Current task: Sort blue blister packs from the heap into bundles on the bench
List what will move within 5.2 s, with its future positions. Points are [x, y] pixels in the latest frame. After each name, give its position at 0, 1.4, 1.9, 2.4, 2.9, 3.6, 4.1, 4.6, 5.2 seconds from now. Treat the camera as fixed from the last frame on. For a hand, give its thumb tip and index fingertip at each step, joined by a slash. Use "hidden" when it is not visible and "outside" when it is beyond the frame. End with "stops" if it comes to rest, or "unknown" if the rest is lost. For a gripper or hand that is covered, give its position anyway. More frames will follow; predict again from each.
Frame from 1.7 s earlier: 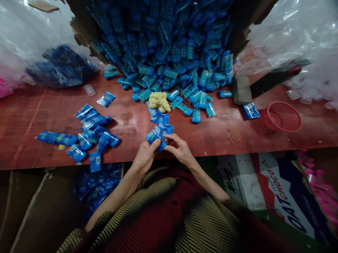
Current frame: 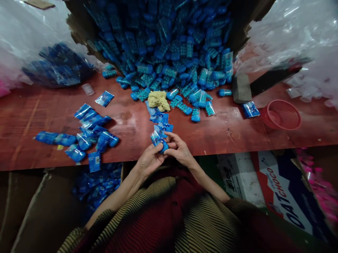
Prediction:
blue blister-pack bottle with printed sleeve: [160, 142] [161, 139] [159, 141] [162, 140] [166, 143] [158, 141] stops
left hand: [165, 144]/[169, 140] [156, 138]/[155, 134] [153, 139]/[152, 136] [160, 150]/[164, 146] [164, 155]/[165, 152] [147, 139]/[148, 139] [142, 139]/[144, 142] [143, 137]/[142, 142] [147, 136]/[145, 140]
right hand: [163, 152]/[163, 134] [166, 147]/[164, 138] [167, 147]/[163, 138] [170, 144]/[164, 137] [168, 142]/[165, 145] [164, 146]/[163, 139] [161, 149]/[162, 141] [163, 147]/[164, 140] [165, 141]/[168, 140]

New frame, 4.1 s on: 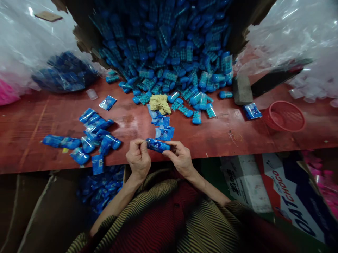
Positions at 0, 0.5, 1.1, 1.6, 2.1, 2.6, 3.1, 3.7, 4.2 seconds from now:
left hand: [144, 142]/[146, 145] [145, 140]/[145, 144] [149, 139]/[147, 143] [151, 141]/[151, 144] [150, 136]/[150, 135] [158, 140]/[158, 140] [161, 142]/[162, 138] [161, 144]/[162, 140] [164, 145]/[165, 141]
right hand: [163, 152]/[164, 143] [164, 150]/[166, 143] [166, 144]/[169, 143] [169, 143]/[170, 144] [164, 147]/[166, 143] [161, 153]/[162, 141] [162, 154]/[164, 136] [163, 155]/[166, 131] [167, 155]/[165, 132]

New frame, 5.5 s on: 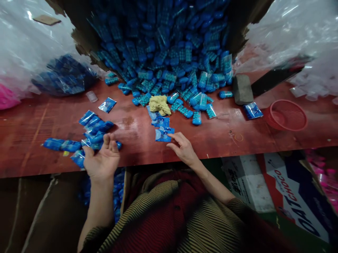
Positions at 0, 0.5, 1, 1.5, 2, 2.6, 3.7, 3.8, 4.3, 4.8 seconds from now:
blue blister-pack bottle: [196, 118] [196, 118] [196, 118] [196, 118] [196, 118] hidden [193, 122] [192, 123] [194, 123] [173, 139]
blue printed plastic sleeve: [163, 136] [162, 133] [160, 137] [159, 137] [162, 136] [161, 138] [157, 142] stops
left hand: [83, 146]/[103, 134] [153, 139]/[153, 138] [158, 138]/[158, 140] [159, 136]/[158, 141] [161, 135]/[159, 142] [158, 137]/[159, 144] [154, 139]/[154, 146] stops
right hand: [166, 144]/[164, 135] [166, 134]/[165, 134] [163, 137]/[162, 133] [163, 137]/[164, 141] [165, 135]/[166, 141] [183, 121]/[187, 118] [194, 124]/[196, 120] [195, 125]/[196, 120] [190, 126]/[194, 120] [174, 143]/[173, 134]

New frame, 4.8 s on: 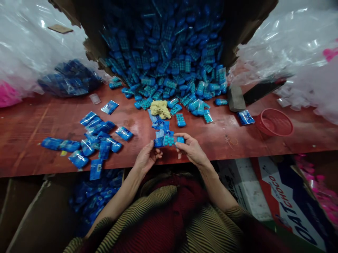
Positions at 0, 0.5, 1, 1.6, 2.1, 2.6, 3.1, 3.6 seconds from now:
blue blister-pack bottle: [174, 141] [173, 143] [163, 146] [162, 149] [164, 150] [164, 149] [163, 148] hidden
left hand: [154, 140]/[157, 146] [155, 141]/[156, 146] [158, 141]/[158, 141] [161, 147]/[161, 144] [165, 148]/[165, 147] [165, 148]/[165, 146] [165, 149]/[167, 145] [95, 141]/[113, 132]
right hand: [175, 144]/[174, 136] [172, 147]/[171, 139] [166, 151]/[162, 139] [162, 161]/[162, 136] [166, 160]/[162, 138] [168, 158]/[162, 137] [167, 157]/[162, 137] [168, 143]/[166, 137]

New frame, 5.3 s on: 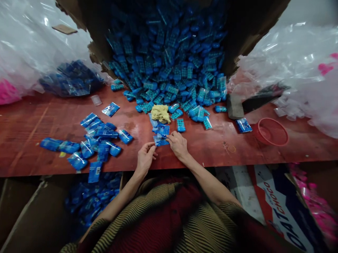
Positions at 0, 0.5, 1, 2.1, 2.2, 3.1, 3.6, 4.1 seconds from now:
right hand: [167, 139]/[166, 138] [168, 137]/[166, 136] [167, 137]/[167, 137] [166, 136]/[165, 138] [167, 135]/[166, 137] [163, 137]/[168, 142] [163, 138]/[165, 143] [167, 137]/[170, 147]

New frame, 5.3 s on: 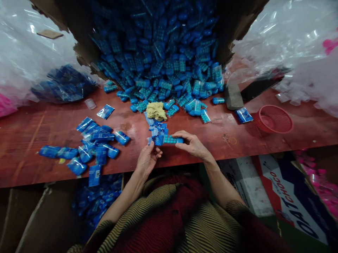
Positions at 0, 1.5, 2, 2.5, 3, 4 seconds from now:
blue blister-pack bottle: [173, 140] [164, 144] [160, 147] [160, 143] [161, 145] [163, 146]
left hand: [155, 140]/[155, 145] [157, 137]/[158, 139] [158, 141]/[160, 136] [159, 137]/[161, 136] [159, 138]/[160, 139] [164, 146]/[167, 143]
right hand: [176, 144]/[170, 138] [165, 150]/[160, 141] [166, 149]/[162, 132] [166, 145]/[164, 140] [165, 149]/[165, 138] [168, 151]/[162, 133]

